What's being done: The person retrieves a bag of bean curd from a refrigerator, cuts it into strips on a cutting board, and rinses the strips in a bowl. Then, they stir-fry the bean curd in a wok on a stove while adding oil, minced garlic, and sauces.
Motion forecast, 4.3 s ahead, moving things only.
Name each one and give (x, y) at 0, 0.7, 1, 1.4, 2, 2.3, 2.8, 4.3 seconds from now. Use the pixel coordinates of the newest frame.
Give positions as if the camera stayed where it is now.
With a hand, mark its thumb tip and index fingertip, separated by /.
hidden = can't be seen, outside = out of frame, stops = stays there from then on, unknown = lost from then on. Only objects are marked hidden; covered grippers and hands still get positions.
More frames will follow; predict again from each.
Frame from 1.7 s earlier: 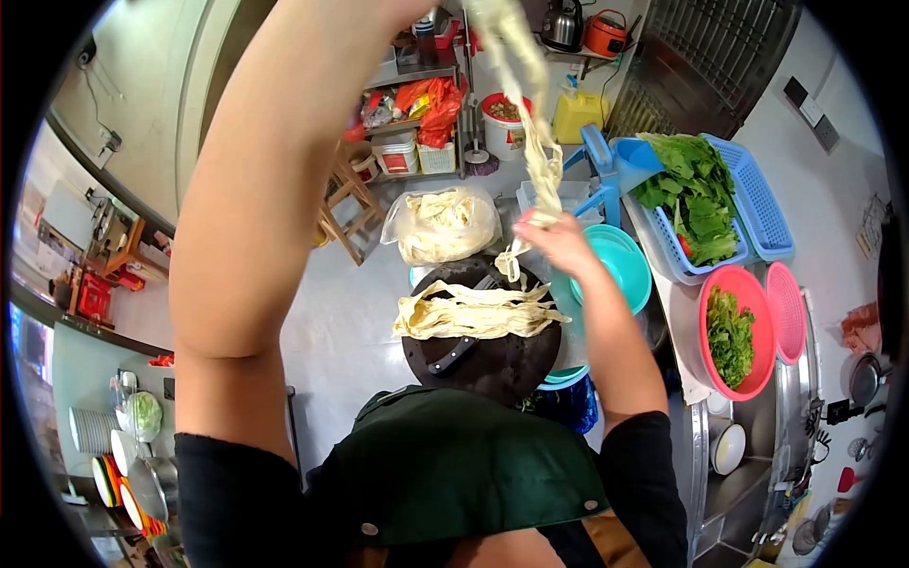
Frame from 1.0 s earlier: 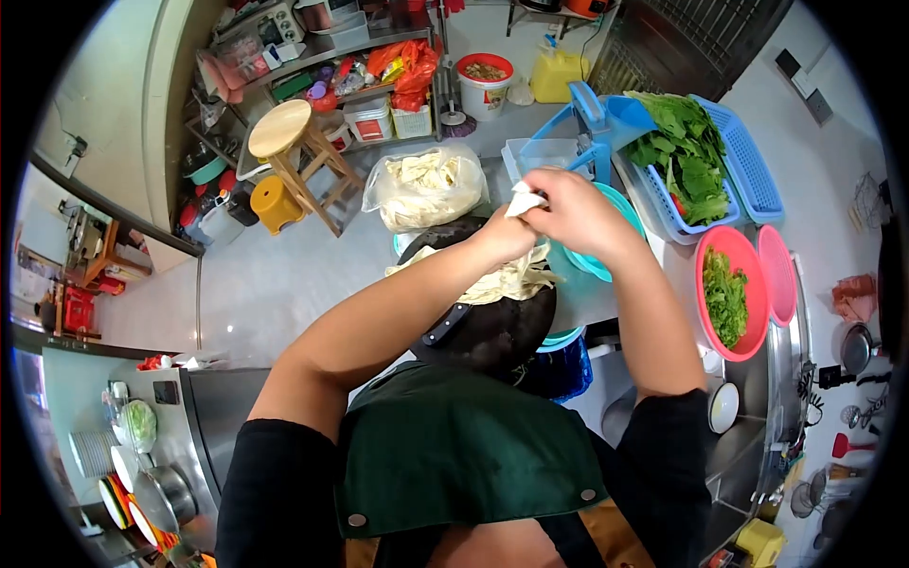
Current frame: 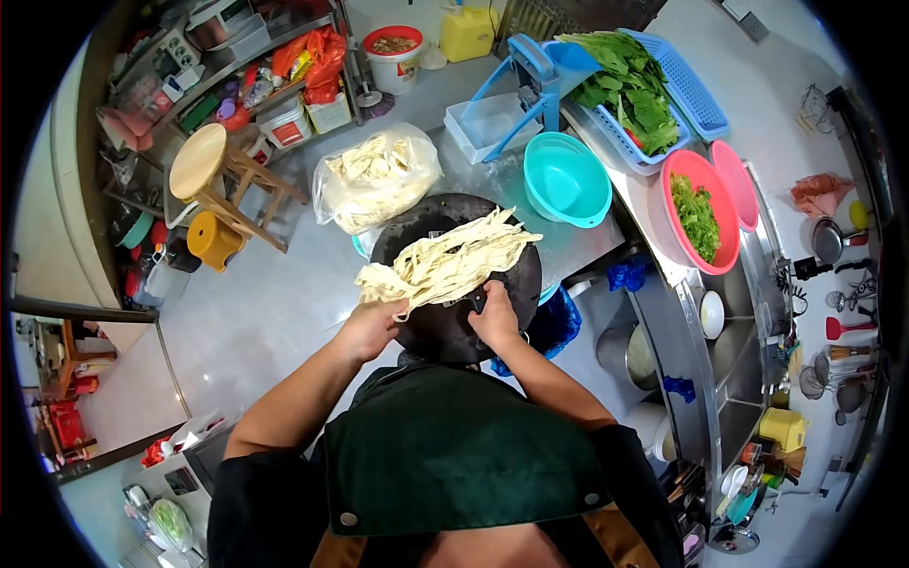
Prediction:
black-handled cleaver: (479, 298) (554, 315) (556, 269) (509, 254) (478, 251) (478, 256) (457, 264) (491, 261)
left hand: (402, 299)/(405, 294) (433, 311)/(423, 255) (412, 305)/(411, 296) (408, 317)/(407, 307) (410, 318)/(408, 308) (411, 317)/(408, 308) (412, 317)/(410, 306) (427, 292)/(422, 278)
right hand: (473, 312)/(489, 288) (571, 341)/(573, 323) (564, 304)/(574, 291) (512, 278)/(525, 272) (491, 275)/(502, 266) (495, 283)/(508, 275) (475, 295)/(487, 286) (504, 293)/(514, 282)

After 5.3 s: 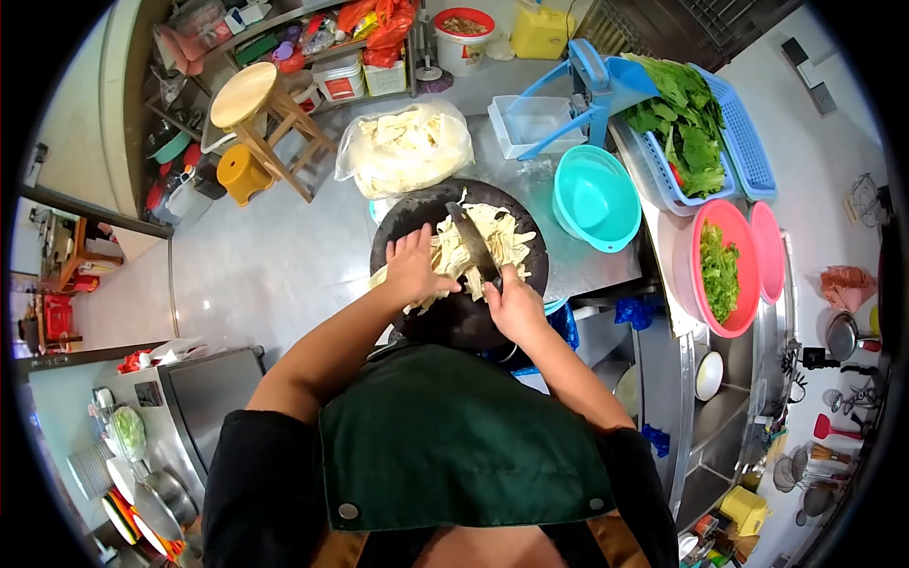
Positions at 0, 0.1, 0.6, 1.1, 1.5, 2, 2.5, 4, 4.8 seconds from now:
pale bean curd strips: (462, 253) (465, 251) (469, 250) (467, 256) (463, 257) (458, 260) (458, 258) (479, 254) (497, 227)
black-handled cleaver: (476, 247) (461, 255) (453, 256) (423, 284) (431, 276) (413, 285) (422, 290) (528, 318) (509, 291)
left hand: (449, 283)/(426, 234) (442, 291)/(416, 247) (428, 301)/(415, 255) (410, 303)/(412, 288) (398, 320)/(395, 308) (381, 306)/(373, 293) (398, 316)/(397, 315) (453, 303)/(449, 247) (528, 268)/(534, 243)
right hand: (491, 286)/(505, 280) (481, 293)/(494, 286) (469, 285)/(483, 275) (443, 315)/(456, 307) (456, 308)/(470, 299) (444, 320)/(455, 306) (455, 321)/(464, 306) (528, 342)/(529, 342) (505, 302)/(506, 294)

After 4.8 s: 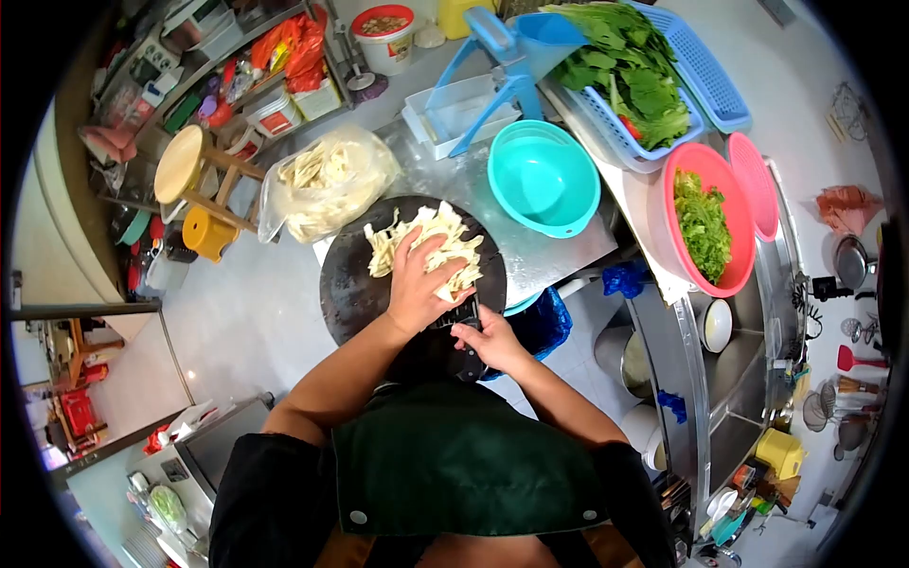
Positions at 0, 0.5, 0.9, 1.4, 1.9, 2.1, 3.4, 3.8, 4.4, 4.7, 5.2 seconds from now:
pale bean curd strips: (429, 247) (547, 183) (538, 184) (426, 263) (551, 175) (538, 183) (538, 183) (538, 183) (538, 183) (538, 183) hidden
black-handled cleaver: (457, 314) (574, 231) (516, 315) (445, 323) (558, 236) (574, 267) (562, 278) (485, 322) (447, 285) (447, 285) hidden
clear plastic bag of bean curd: (330, 183) (330, 183) (330, 183) (330, 183) (330, 183) (330, 183) (330, 183) (330, 183) (330, 183) (327, 181) (280, 416)
left hand: (468, 288)/(464, 262) (567, 171)/(546, 155) (418, 270)/(411, 227) (445, 292)/(436, 271) (568, 189)/(556, 163) (538, 179)/(527, 162) (527, 153)/(519, 137) (486, 213)/(481, 207) (296, 193)/(254, 189) (268, 179)/(274, 178) (199, 517)/(178, 488)
right hand: (455, 327)/(455, 316) (581, 225)/(577, 238) (519, 350)/(518, 340) (435, 343)/(439, 337) (556, 252)/(553, 257) (567, 300)/(567, 299) (553, 331)/(556, 323) (503, 351)/(503, 335) (528, 287)/(531, 274) (425, 234)/(422, 212) (318, 309)/(305, 293)

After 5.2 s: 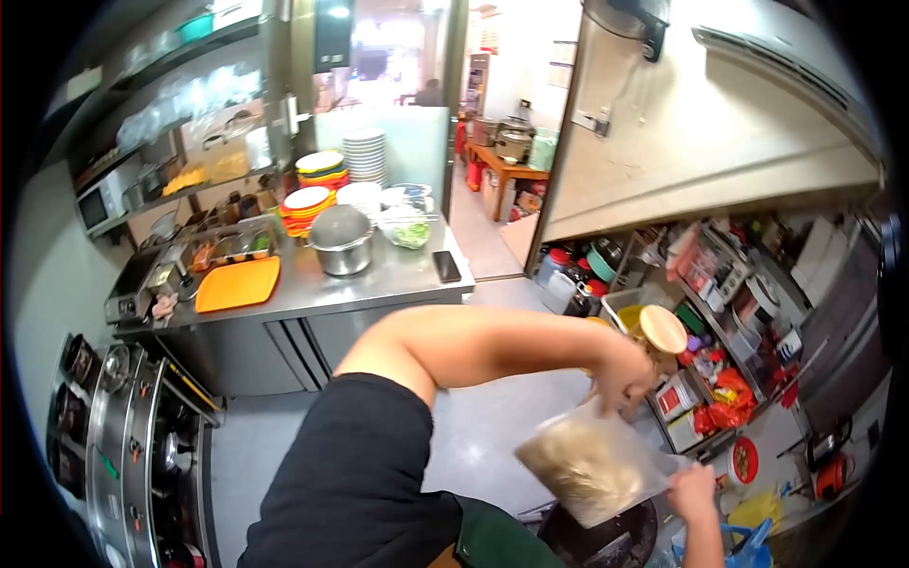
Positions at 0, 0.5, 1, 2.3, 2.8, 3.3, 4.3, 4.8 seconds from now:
clear plastic bag of bean curd: (594, 463) (320, 394) (256, 357) (240, 284) (242, 291) (243, 293) (235, 278) (269, 282)
left hand: (606, 400)/(622, 391) (357, 331)/(357, 337) (244, 330)/(246, 325) (235, 260)/(239, 262) (233, 283)/(231, 279) (237, 279)/(239, 281) (260, 340)/(256, 339) (276, 329)/(275, 332)
right hand: (661, 496)/(669, 489) (322, 390)/(329, 401) (253, 323)/(253, 323) (239, 264)/(237, 260) (239, 281)/(239, 283) (240, 274)/(239, 270) (238, 257)/(239, 256) (273, 253)/(284, 251)

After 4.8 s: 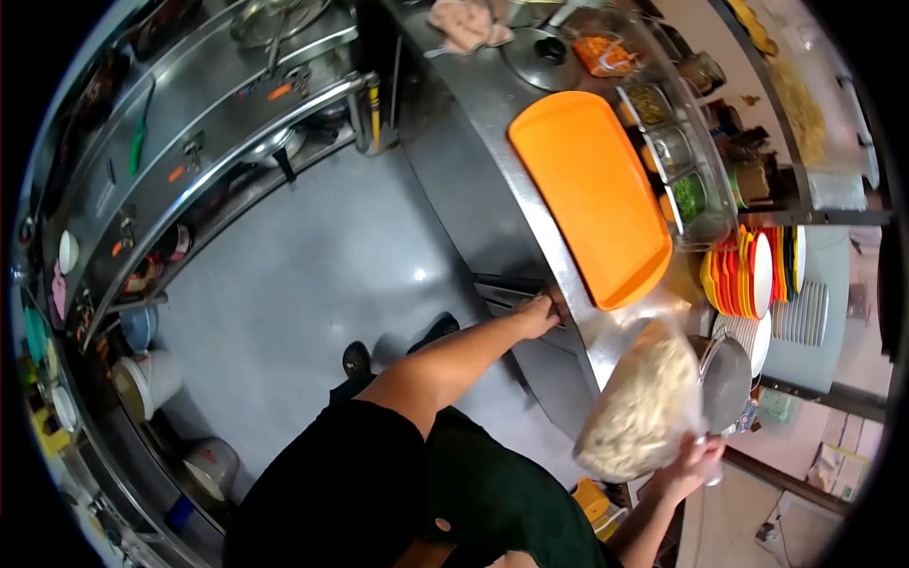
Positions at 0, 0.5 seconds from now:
clear plastic bag of bean curd: (642, 405) (441, 346)
stainless steel refrigerator door: (462, 199) (355, 192)
left hand: (556, 321)/(548, 306) (296, 313)/(295, 318)
right hand: (695, 435)/(695, 448) (470, 353)/(478, 353)

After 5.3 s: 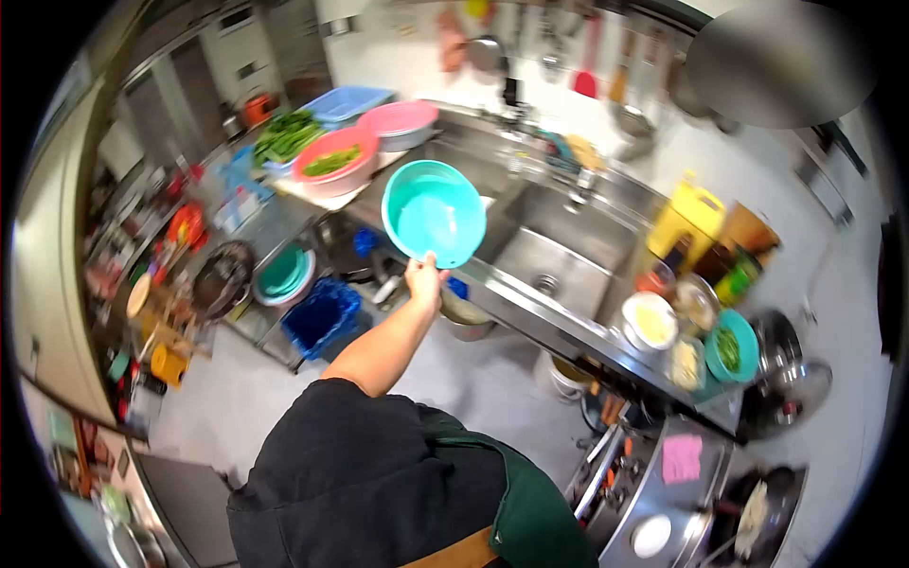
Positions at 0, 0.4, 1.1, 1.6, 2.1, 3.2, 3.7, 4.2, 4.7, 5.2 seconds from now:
teal plastic bowl: (433, 214) (342, 215) (528, 223) (547, 230) (559, 241) (391, 113) (267, 218) hidden hidden hidden
long metal ladle: (724, 547) (724, 547) (724, 547) (724, 547) (724, 547) (724, 547) (724, 547) (724, 547) (749, 540) (766, 530)
left hand: (430, 251)/(432, 252) (321, 245)/(325, 243) (508, 231)/(508, 235) (529, 239)/(530, 241) (542, 239)/(544, 242) (364, 148)/(361, 138) (274, 237)/(275, 240) unknown

